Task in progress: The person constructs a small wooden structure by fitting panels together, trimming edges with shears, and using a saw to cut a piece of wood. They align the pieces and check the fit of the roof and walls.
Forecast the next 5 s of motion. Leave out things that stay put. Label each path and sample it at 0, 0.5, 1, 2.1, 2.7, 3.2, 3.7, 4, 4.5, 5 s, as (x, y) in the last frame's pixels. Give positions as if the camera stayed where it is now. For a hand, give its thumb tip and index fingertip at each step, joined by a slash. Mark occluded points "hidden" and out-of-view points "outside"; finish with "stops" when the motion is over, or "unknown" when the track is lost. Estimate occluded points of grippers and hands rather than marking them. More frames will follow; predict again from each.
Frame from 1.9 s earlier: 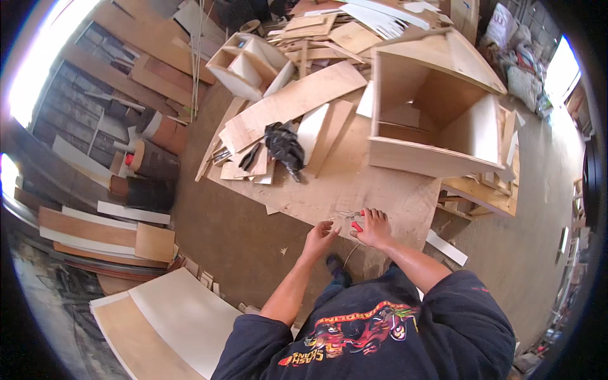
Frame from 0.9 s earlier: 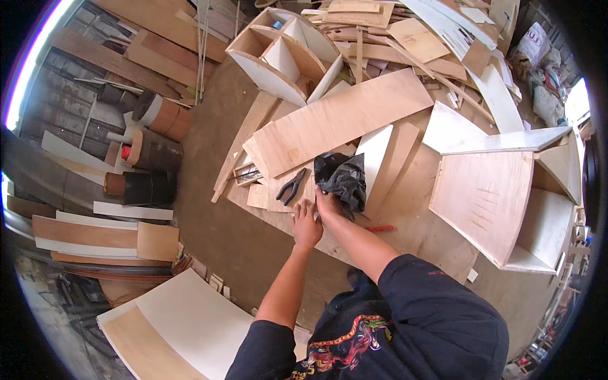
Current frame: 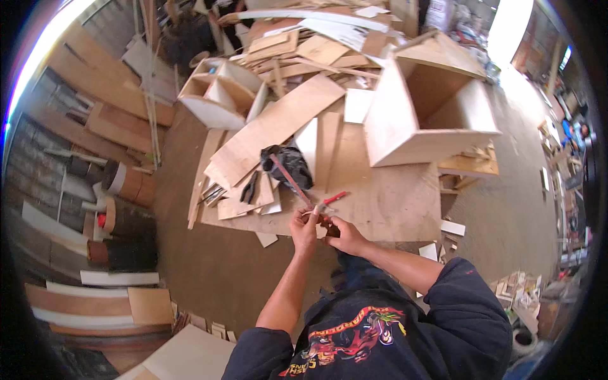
reddish hacksaw blade: (295, 185) (480, 174) (430, 153) (426, 177) (482, 177) (492, 172) (489, 165) (480, 175) (473, 187) (478, 176)
small plywood house: (429, 104) (429, 104) (421, 107) (443, 136) (452, 138) (448, 142) (451, 144) (457, 139) (460, 131) (457, 134)
left hand: (317, 208)/(315, 209) (451, 196)/(448, 184) (454, 145)/(446, 138) (469, 180)/(467, 176) (484, 167)/(490, 141) (486, 168)/(490, 144) (480, 173)/(487, 138) (479, 184)/(486, 148) (485, 187)/(490, 164) (478, 187)/(489, 154)
right hand: (323, 236)/(325, 229) (462, 195)/(452, 196) (433, 156)/(425, 153) (422, 197)/(416, 202) (486, 209)/(491, 190) (491, 229)/(502, 200) (495, 221)/(505, 194) (499, 226)/(502, 198) (504, 231)/(499, 204) (502, 231)/(501, 199)

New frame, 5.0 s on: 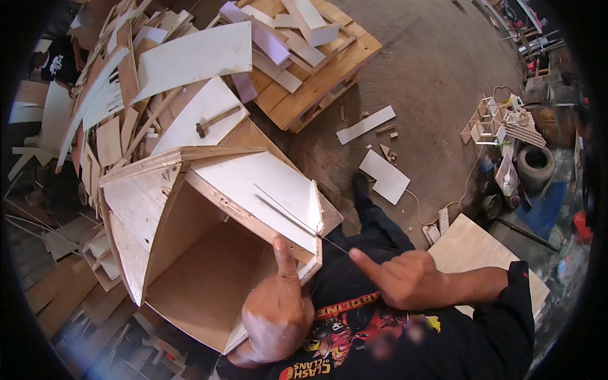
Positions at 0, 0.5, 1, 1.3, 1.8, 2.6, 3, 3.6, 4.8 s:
reddish hacksaw blade: (302, 222) (302, 218) (288, 203) (279, 194) (290, 198) (328, 219) (334, 236) (328, 226) (302, 205)
small plywood house: (211, 242) (217, 251) (234, 264) (242, 268) (243, 265) (225, 259) (239, 268) (230, 262) (232, 267)
left hand: (290, 289)/(274, 238) (287, 268)/(266, 226) (286, 256)/(261, 221) (276, 252)/(256, 217) (274, 248)/(254, 208) (284, 220)/(255, 181) (285, 242)/(272, 198) (298, 234)/(286, 192) (291, 242)/(287, 197)
right hand: (384, 278)/(359, 249) (369, 274)/(357, 243) (356, 268)/(341, 233) (342, 256)/(326, 221) (351, 250)/(335, 212) (378, 252)/(363, 230) (374, 268)/(360, 251) (368, 253)/(354, 229) (347, 243)/(332, 218)

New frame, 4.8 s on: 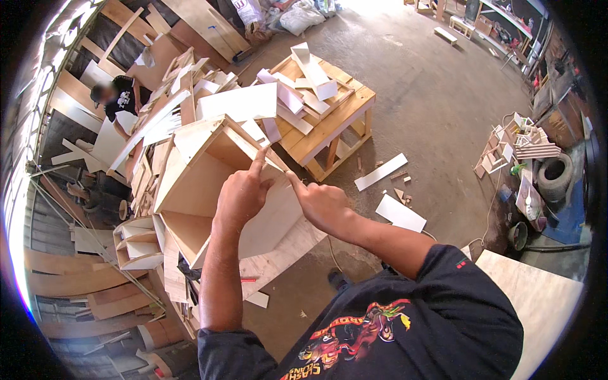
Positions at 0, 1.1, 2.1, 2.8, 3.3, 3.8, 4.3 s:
reddish hacksaw blade: (275, 161) (289, 175) (286, 175) (294, 180) (344, 188) (296, 181) (323, 168)
left hand: (268, 185)/(263, 145) (266, 185)/(261, 147) (264, 186)/(261, 150) (266, 185)/(261, 148) (264, 184)/(256, 149) (262, 181)/(254, 147) (261, 186)/(248, 149)
right hand: (313, 202)/(296, 173) (325, 215)/(308, 187) (325, 213)/(308, 184) (337, 225)/(319, 192) (383, 244)/(370, 208) (344, 228)/(328, 197) (361, 217)/(355, 200)

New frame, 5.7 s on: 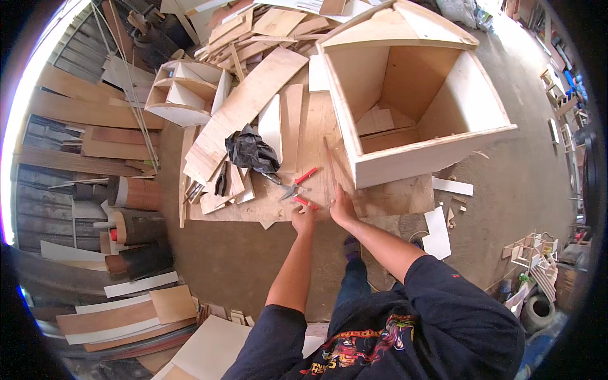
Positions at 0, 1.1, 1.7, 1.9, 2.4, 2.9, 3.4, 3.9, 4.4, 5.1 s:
red-handled shears: (297, 190) (315, 218) (504, 98) (475, 75) (476, 60) (497, 155) (503, 180) (470, 208) (462, 192) (457, 201)
reddish hacksaw blade: (331, 166) (339, 180) (339, 180) (339, 180) (339, 180) hidden hidden hidden hidden hidden
small plywood house: (409, 95) (409, 95) (409, 95) (406, 100) (403, 92) (417, 139) (423, 182) (408, 185) (402, 163) (363, 158)
left hand: (309, 202)/(301, 207) (322, 227)/(323, 223) (293, 77)/(313, 78) (320, 88)/(325, 86) (307, 102)/(305, 71) (321, 172)/(289, 130) (313, 197)/(327, 174) (308, 218)/(313, 207) (325, 180)/(327, 176) (316, 188)/(317, 187)
right hand: (333, 201)/(337, 186) (322, 230)/(318, 197) (490, 98)/(492, 94) (461, 86)/(466, 87) (470, 94)/(471, 74) (478, 166)/(489, 133) (499, 181)/(484, 162) (449, 220)/(453, 194) (446, 198)/(450, 175) (442, 209)/(442, 197)

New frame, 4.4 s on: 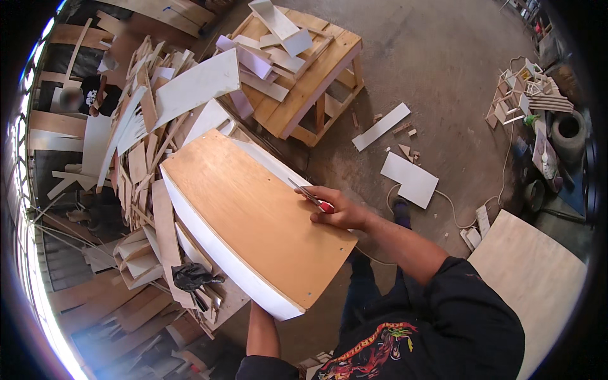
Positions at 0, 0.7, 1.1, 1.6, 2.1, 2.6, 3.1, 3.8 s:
red-handled shears: (317, 201) (346, 188) (354, 227) (344, 223) (341, 222) (341, 222) (345, 226) (369, 229)
left hand: (233, 268)/(240, 256) (238, 273)/(246, 265) (291, 278)/(297, 274) (291, 292)/(293, 291) (172, 233)/(172, 227) (187, 165)/(159, 164) (189, 166)/(159, 164) (222, 253)/(212, 241)
right hand: (310, 219)/(298, 191) (339, 209)/(337, 190) (355, 241)/(358, 230) (344, 230)/(349, 223) (347, 229)/(349, 218) (348, 229)/(351, 220) (352, 235)/(353, 226) (377, 240)/(376, 227)

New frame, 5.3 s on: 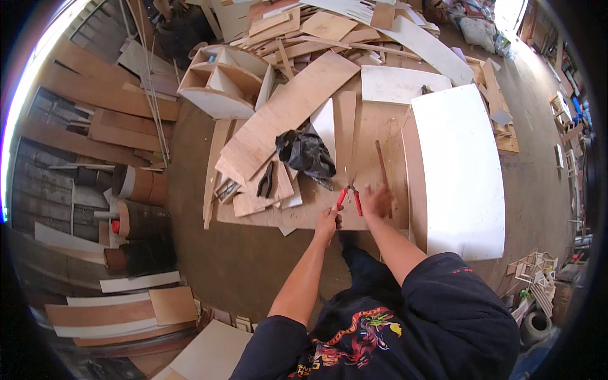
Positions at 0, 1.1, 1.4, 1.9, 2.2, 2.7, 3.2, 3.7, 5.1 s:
reddish hacksaw blade: (383, 171) (310, 121) (308, 117) (319, 125) (322, 110) (256, 131) (244, 162) (228, 156) (211, 111)
black plastic bag: (306, 154) (297, 147) (288, 150) (307, 157) (295, 151) stops
thin black pen-like tool: hidden hidden (215, 188) (215, 188) (215, 188) (215, 188) (213, 185) (196, 169) (197, 149)
left hand: (334, 204)/(342, 209) (292, 160)/(289, 160) (275, 170)/(274, 168) (267, 166)/(265, 165) (243, 173)/(240, 171) (236, 198)/(231, 191) (232, 202)/(232, 200) (222, 191)/(224, 188) (229, 164)/(233, 164)
right hand: (367, 186)/(379, 187) (326, 138)/(325, 133) (318, 141)/(322, 138) (335, 148)/(338, 146) (332, 129)/(335, 130) (255, 154)/(265, 158) (246, 189)/(254, 193) (222, 175)/(226, 177) (222, 135)/(226, 126)

